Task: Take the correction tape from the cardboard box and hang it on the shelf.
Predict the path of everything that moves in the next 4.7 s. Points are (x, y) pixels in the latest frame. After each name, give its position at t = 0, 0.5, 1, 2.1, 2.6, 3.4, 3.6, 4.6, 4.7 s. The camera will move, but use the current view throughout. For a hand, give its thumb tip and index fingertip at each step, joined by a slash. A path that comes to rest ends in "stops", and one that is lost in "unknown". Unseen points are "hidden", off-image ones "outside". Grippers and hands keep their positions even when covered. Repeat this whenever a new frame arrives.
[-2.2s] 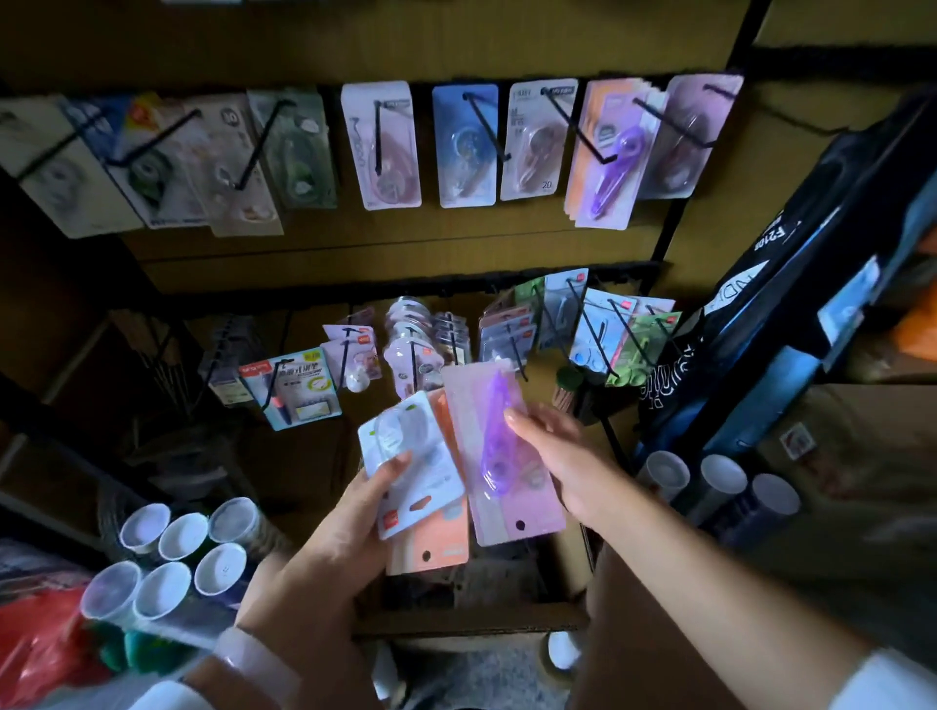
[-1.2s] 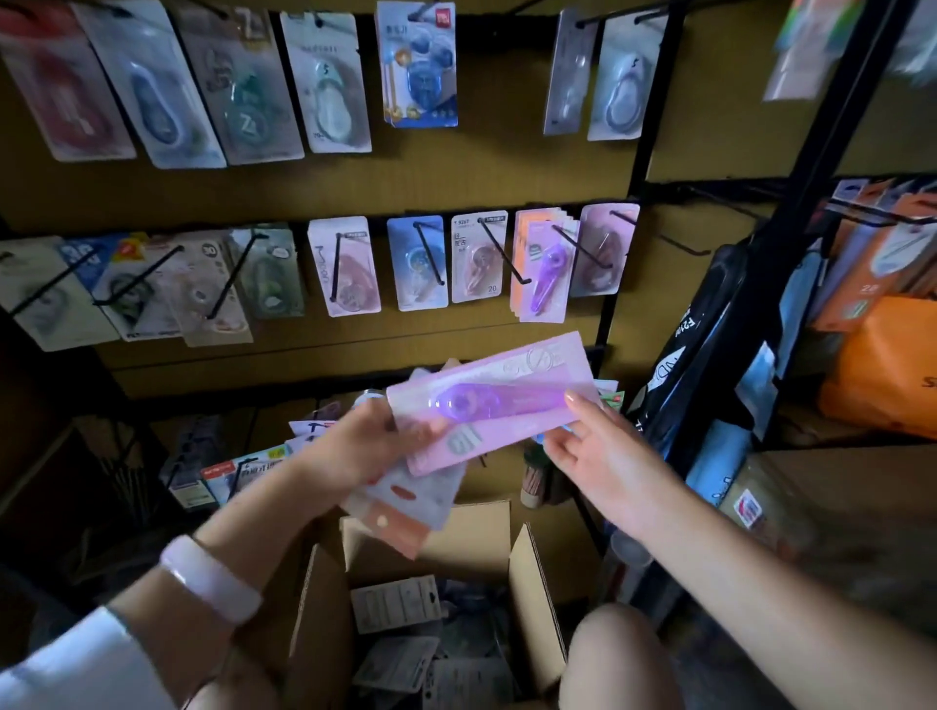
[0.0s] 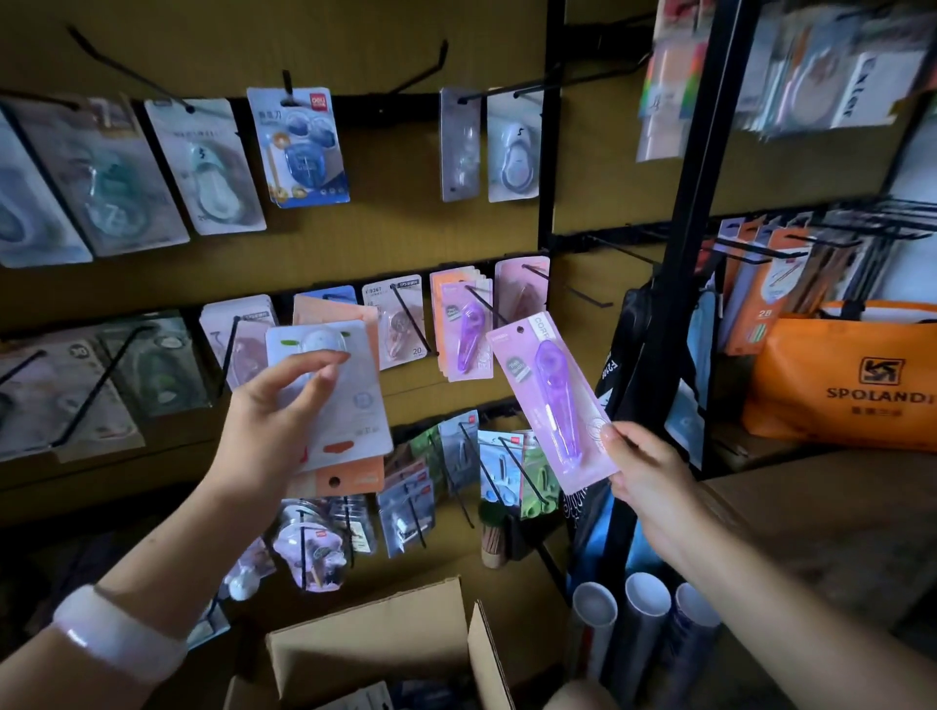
pink pack with slim purple correction tape: (555, 403) (546, 398) (500, 349) (437, 318) (437, 318) (437, 318) (437, 318) (437, 318) hidden
orange correction tape pack: (348, 471) (355, 473) (378, 336) (351, 425) (305, 418) (485, 398) (509, 393) (465, 340) (442, 337)
white Deli correction tape pack: (331, 392) (347, 406) (374, 427) (281, 488) (340, 530) (330, 491) (343, 497) (318, 513) (321, 512)
left hand: (332, 361)/(347, 358) (352, 379)/(368, 374) (378, 413)/(399, 408) (284, 467)/(298, 451) (341, 456)/(369, 471) (337, 456)/(359, 442) (349, 461)/(368, 448) (317, 482)/(343, 471) (319, 477)/(345, 470)
right hand: (604, 429)/(594, 438) (598, 424)/(588, 439) (540, 368)/(540, 389) (445, 394)/(430, 388) (424, 431)/(422, 410) (554, 410)/(543, 412) (569, 413)/(558, 417) (514, 357)/(521, 359) (529, 378)/(533, 369)

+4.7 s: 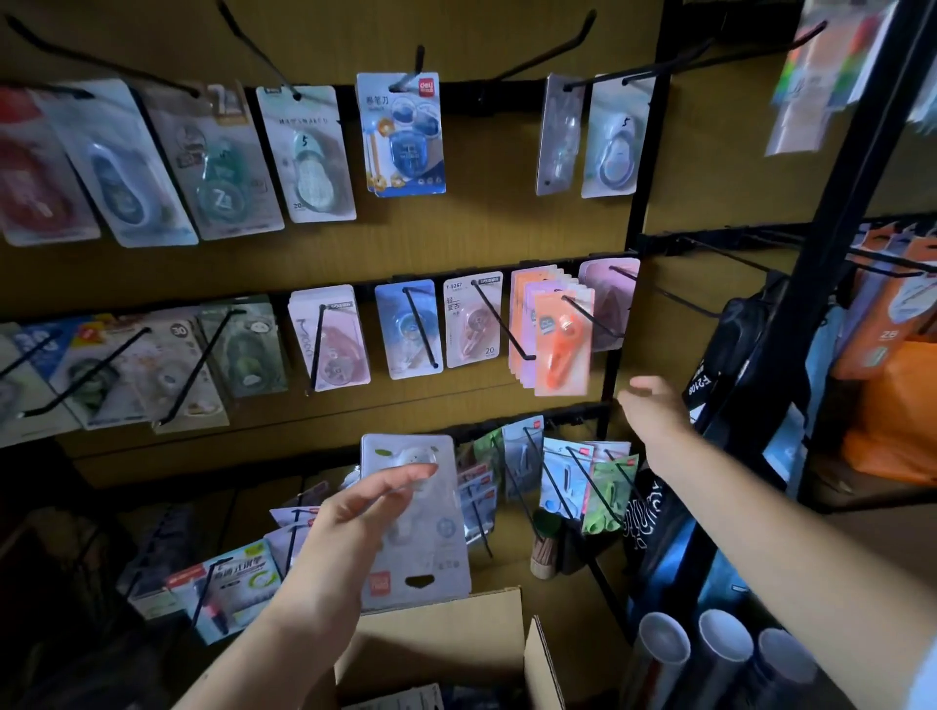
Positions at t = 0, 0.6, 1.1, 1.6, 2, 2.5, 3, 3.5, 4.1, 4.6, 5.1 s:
white Deli correction tape pack: (414, 520) (417, 525) (467, 596) (366, 429) (340, 381) (369, 241) (412, 199) (581, 220) (695, 117) (691, 130) (593, 122)
left hand: (412, 482)/(441, 478) (405, 499)/(336, 414) (430, 557)/(432, 580) (335, 463)/(351, 466) (293, 405)/(323, 401) (235, 399)/(244, 363) (238, 385)/(248, 355) (360, 368)/(388, 340) (441, 320)/(465, 292) (458, 323)/(483, 300) (421, 262)/(440, 245)
right hand: (620, 390)/(622, 381) (451, 506)/(441, 495) (422, 489)/(422, 480) (434, 428)/(418, 439) (419, 400)/(389, 406) (434, 276)/(400, 271) (483, 233)/(453, 231) (640, 253)/(605, 242) (749, 148)/(721, 136) (770, 128)/(735, 135) (655, 145)/(625, 148)

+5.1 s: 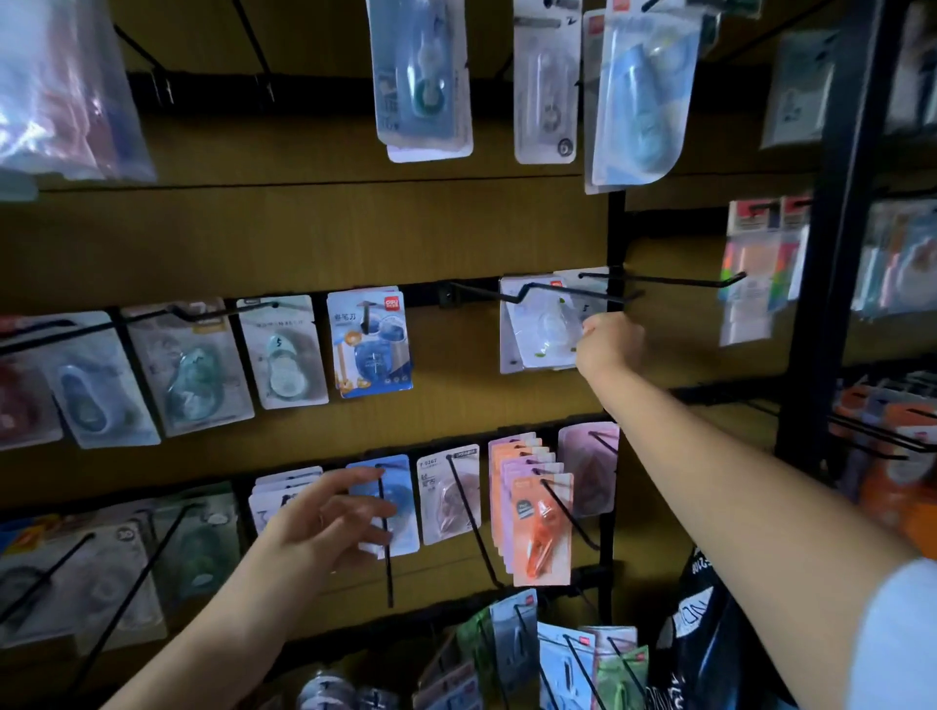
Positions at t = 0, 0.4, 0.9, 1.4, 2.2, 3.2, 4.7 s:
white Deli correction tape pack: (549, 322) (527, 327) stops
left hand: (369, 501)/(390, 479) (378, 499)/(405, 476) outside outside outside outside outside
right hand: (609, 341)/(582, 342) (576, 387)/(555, 378) outside outside outside outside outside

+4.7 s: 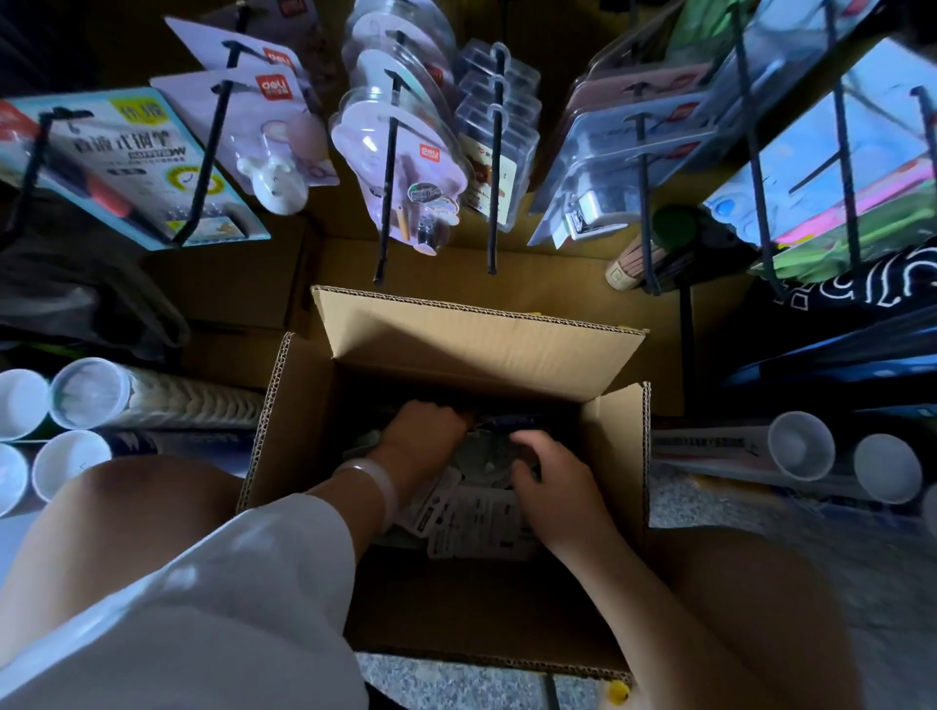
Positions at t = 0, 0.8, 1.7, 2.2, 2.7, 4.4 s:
lavender correction tape pack: hidden (478, 628) (344, 616) hidden hidden hidden
left hand: (460, 422)/(473, 402) (415, 629)/(435, 609) unknown
right hand: (517, 448)/(508, 419) (664, 484)/(647, 436) unknown

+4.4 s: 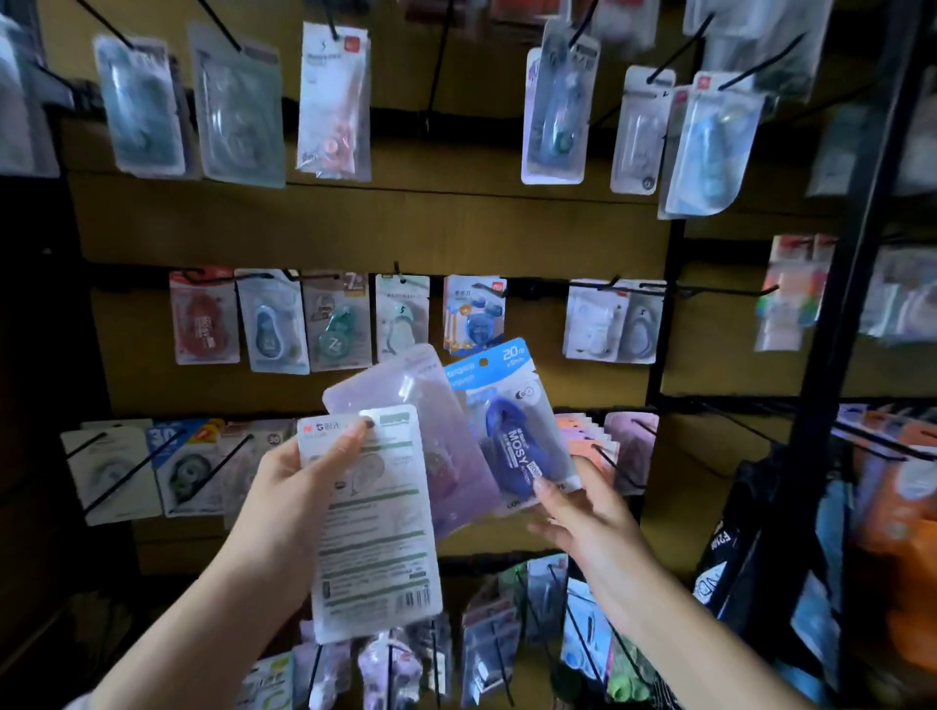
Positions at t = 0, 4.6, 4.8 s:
blue MOSY correction tape pack: (509, 427) (244, 398) (322, 374)
lavender correction tape pack: (425, 436) outside (60, 382)
white packs with green-printed back: (369, 523) outside outside
left hand: (371, 422)/(389, 438) outside outside/(0, 387)
right hand: (530, 484)/(534, 450) (295, 433)/(304, 426) (364, 415)/(363, 404)

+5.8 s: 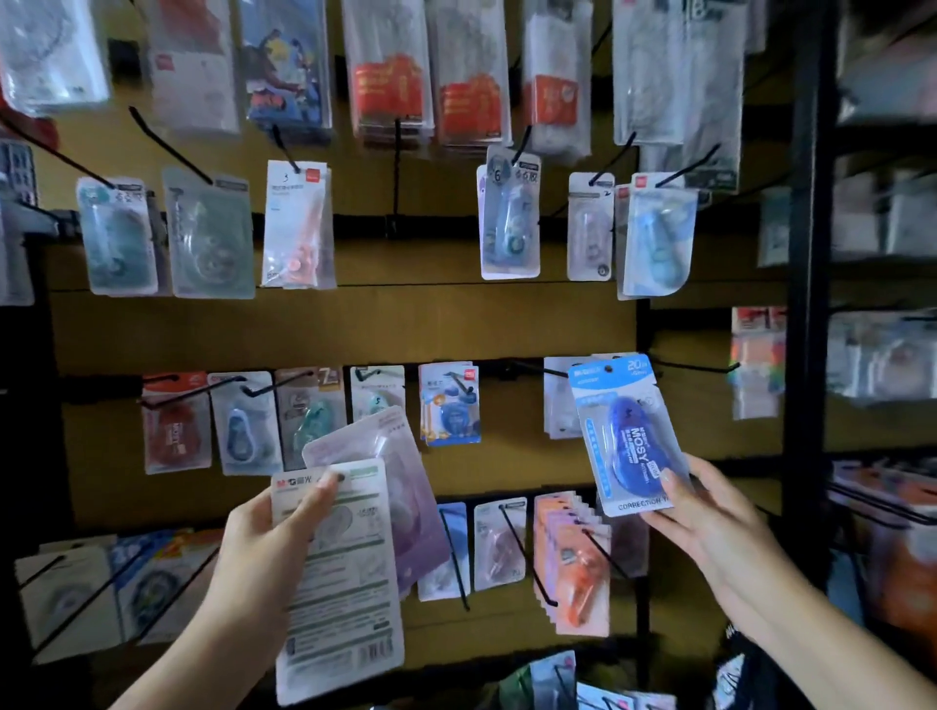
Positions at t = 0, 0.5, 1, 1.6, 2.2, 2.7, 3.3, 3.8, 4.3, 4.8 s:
blue MOSY correction tape pack: (631, 433) (606, 429) (566, 415) (510, 400) stops
lavender correction tape pack: (392, 486) (413, 501) (420, 516) (381, 501) (401, 570) (379, 626) outside outside outside outside
white packs with green-printed back: (338, 580) (356, 595) (366, 599) (332, 576) (345, 672) outside outside outside outside outside
left hand: (345, 473)/(355, 491) (365, 483)/(375, 505) (371, 496)/(384, 518) (333, 488)/(352, 503) (336, 552)/(358, 571) (295, 610)/(329, 619) outside/(409, 700) (311, 708)/outside outside (221, 709)/outside
right hand: (655, 462)/(644, 443) (644, 458)/(635, 453) (591, 425)/(592, 434) (530, 434)/(537, 440) (433, 570)/(425, 548) (394, 651)/(430, 661) (495, 696)/(482, 702) (512, 708)/outside outside outside

